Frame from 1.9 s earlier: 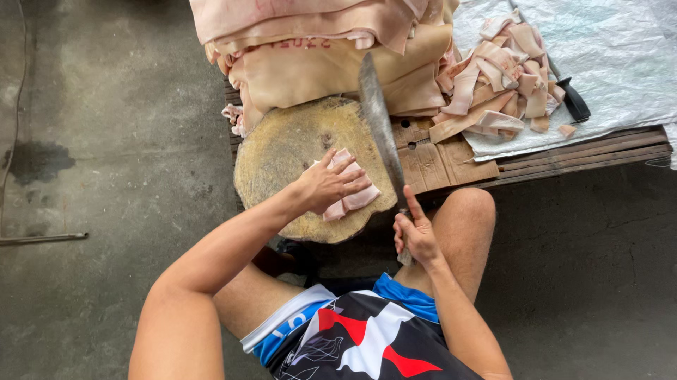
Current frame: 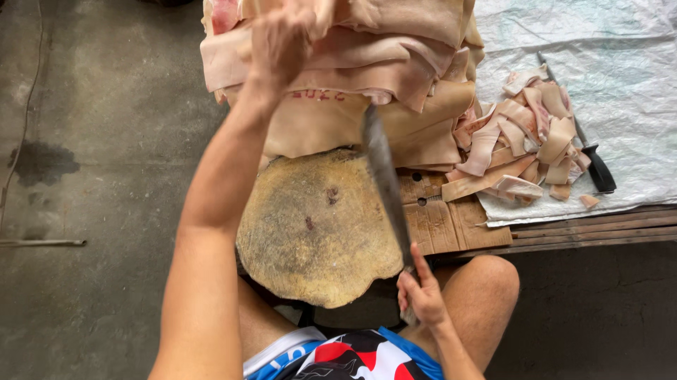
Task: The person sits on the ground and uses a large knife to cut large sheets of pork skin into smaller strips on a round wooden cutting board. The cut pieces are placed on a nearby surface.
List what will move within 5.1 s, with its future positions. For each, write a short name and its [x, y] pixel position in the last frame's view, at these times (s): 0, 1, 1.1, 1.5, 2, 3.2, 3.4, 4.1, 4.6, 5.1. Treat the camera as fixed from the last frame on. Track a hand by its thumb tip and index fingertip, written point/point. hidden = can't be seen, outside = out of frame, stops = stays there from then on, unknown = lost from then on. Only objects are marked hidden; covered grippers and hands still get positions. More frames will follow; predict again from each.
large knife: [394, 206] [492, 243] [484, 236] [363, 240] [337, 238] [352, 239] [356, 246] [333, 235] [332, 218] [332, 240]
long pork skin sheet: [315, 16] [453, 179] [409, 197] [325, 233] [306, 237] [315, 241] [316, 240] [320, 235] [316, 233] [300, 247]
left hand: [305, 14]/[297, 19] [504, 100]/[507, 111] unknown
right hand: [402, 277]/[414, 242] [458, 326]/[492, 295] [456, 328]/[487, 294] [386, 321]/[392, 285] [360, 305]/[363, 276] [377, 307]/[378, 276] [378, 311]/[379, 278] [360, 314]/[359, 287] [364, 322]/[369, 291] [358, 308]/[355, 278]

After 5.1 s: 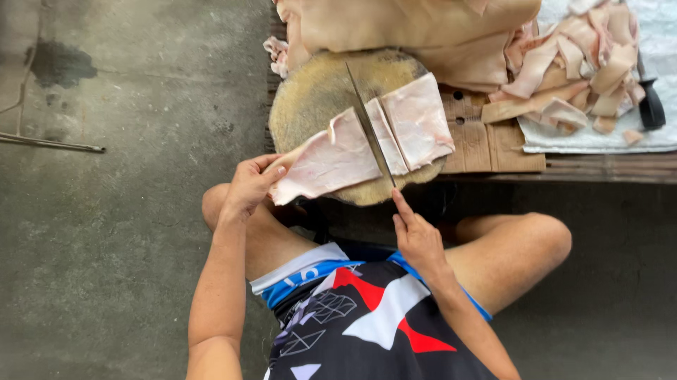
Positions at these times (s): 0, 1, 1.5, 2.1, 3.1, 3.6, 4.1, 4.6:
large knife: [378, 151] [511, 138] [376, 158] [375, 165] [373, 135] [407, 150] [383, 155] [363, 154]
long pork skin sheet: [341, 158] [343, 160] [338, 167] [345, 177] [365, 178] [352, 167] [324, 167] [334, 166]
square pork skin piece: [419, 121] [419, 121] [419, 121] [419, 121] [419, 121] [431, 124] stops
narrow pork skin strips: hidden [392, 136] [392, 136] [392, 136] [392, 136] [415, 136] [404, 138] [404, 138]
left hand: [286, 167]/[289, 158] [301, 169]/[305, 159] [300, 171]/[306, 162] [349, 146]/[341, 129] [361, 150]/[363, 146] [343, 174]/[330, 157] [326, 150]/[327, 140] [332, 140]/[338, 140]
right hand: [397, 219]/[398, 190] [424, 250]/[449, 235] [396, 230]/[400, 199] [397, 246]/[399, 217] [391, 213]/[396, 185] [416, 202]/[425, 173] [406, 239]/[411, 206] [383, 224]/[384, 195]

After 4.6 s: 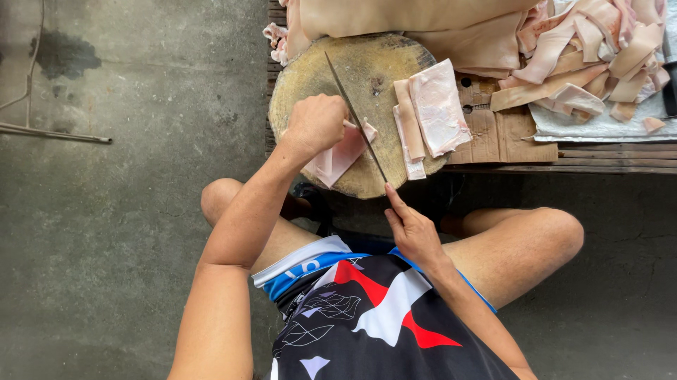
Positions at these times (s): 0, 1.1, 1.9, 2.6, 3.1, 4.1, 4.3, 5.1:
large knife: [366, 140] [420, 137] [416, 140] [377, 151] [380, 146] [441, 122] [448, 124] [610, 75]
long pork skin sheet: [336, 153] [322, 78] [343, 65] stops
small pork skin sliver: hidden [374, 129] [379, 149] [369, 142] [370, 141] hidden hidden hidden
narrow pork skin strips: [409, 129] [409, 129] [409, 129] [409, 129] [409, 129] [409, 129] [409, 129] [436, 154]
left hand: [334, 126]/[340, 125] [310, 46]/[317, 49] [382, 154]/[381, 149] [355, 153]/[349, 149] [355, 152]/[349, 148] [389, 150]/[391, 142] [392, 148]/[394, 144] [423, 148]/[506, 128]
right hand: [387, 213]/[389, 183] [419, 207]/[434, 176] [415, 201]/[426, 171] [398, 230]/[407, 200] [403, 230]/[410, 201] [432, 199]/[453, 168] [440, 198]/[459, 167] [569, 129]/[611, 104]

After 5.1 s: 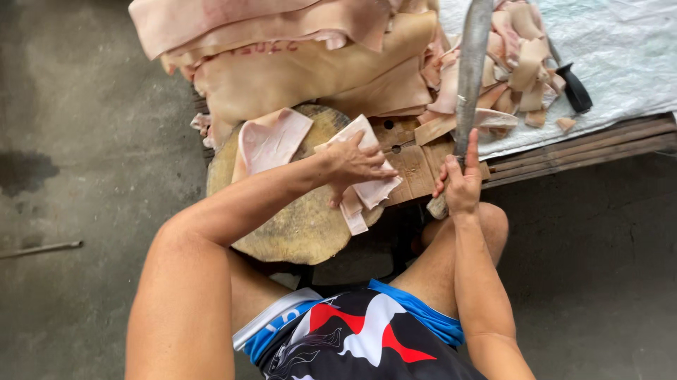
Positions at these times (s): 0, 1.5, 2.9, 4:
large knife: [465, 106] [440, 104] [283, 198] [315, 211]
long pork skin sheet: [270, 145] [268, 146] [296, 196] [290, 205]
square pork skin piece: [366, 160] [371, 134] stops
left hand: [329, 209]/[398, 171] [250, 165]/[222, 151] [237, 220]/[237, 207] [232, 223]/[233, 212]
right hand: [451, 157]/[478, 127] [426, 182]/[453, 143] [320, 261]/[314, 236] [337, 260]/[337, 227]

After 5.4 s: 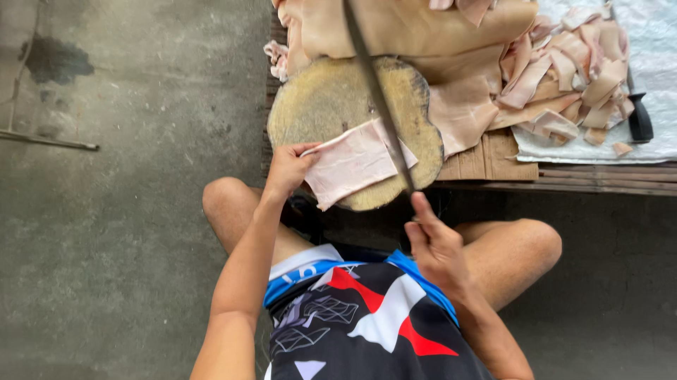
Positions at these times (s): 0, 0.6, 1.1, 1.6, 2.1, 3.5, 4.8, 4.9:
large knife: [387, 121] [389, 140] [363, 135] [368, 154] [354, 151] [329, 152] [461, 119] [474, 121]
long pork skin sheet: [354, 161] [355, 160] [358, 154] [359, 160] [347, 165] [335, 168] [394, 162] [394, 162]
left hand: [320, 151]/[324, 142] [326, 151]/[328, 138] [310, 155]/[313, 148] [311, 151]/[312, 147] [319, 153]/[319, 149] [309, 151]/[308, 150] [393, 177]/[427, 159] [402, 177]/[447, 160]
right hand: [410, 226]/[420, 194] [403, 218]/[409, 187] [388, 218]/[392, 188] [385, 221]/[387, 194] [374, 223]/[378, 195] [357, 223]/[356, 195] [453, 199]/[468, 167] [462, 198]/[479, 169]

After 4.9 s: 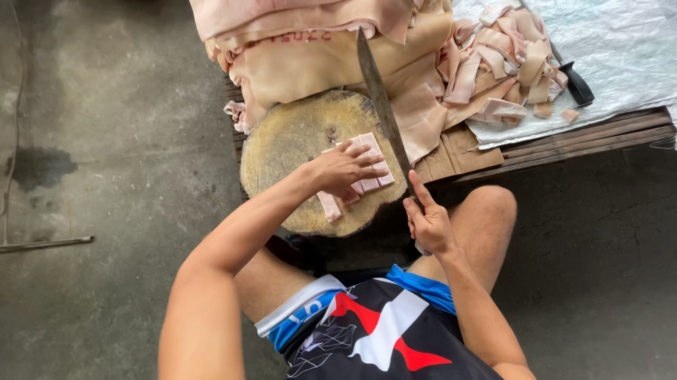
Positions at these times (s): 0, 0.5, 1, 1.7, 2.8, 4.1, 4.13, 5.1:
large knife: [392, 134] [397, 155] [369, 156] [370, 161] [362, 157] [341, 147] [337, 151] [332, 163]
square pork skin piece: [419, 121] [419, 121] [419, 121] [419, 121] [399, 124] [318, 185] [316, 186] [311, 186]
left hand: [351, 199]/[385, 173] [349, 198]/[359, 169] [346, 196]/[345, 182] [338, 191]/[325, 172] [439, 129]/[447, 105] [275, 185]/[274, 177] [273, 186]/[272, 177] [267, 183]/[265, 173]
right hand: [406, 204]/[412, 173] [408, 209]/[411, 179] [389, 207]/[394, 176] [383, 210]/[390, 179] [378, 213]/[379, 195] [375, 219]/[376, 189] [370, 221]/[370, 192] [360, 219]/[356, 193]

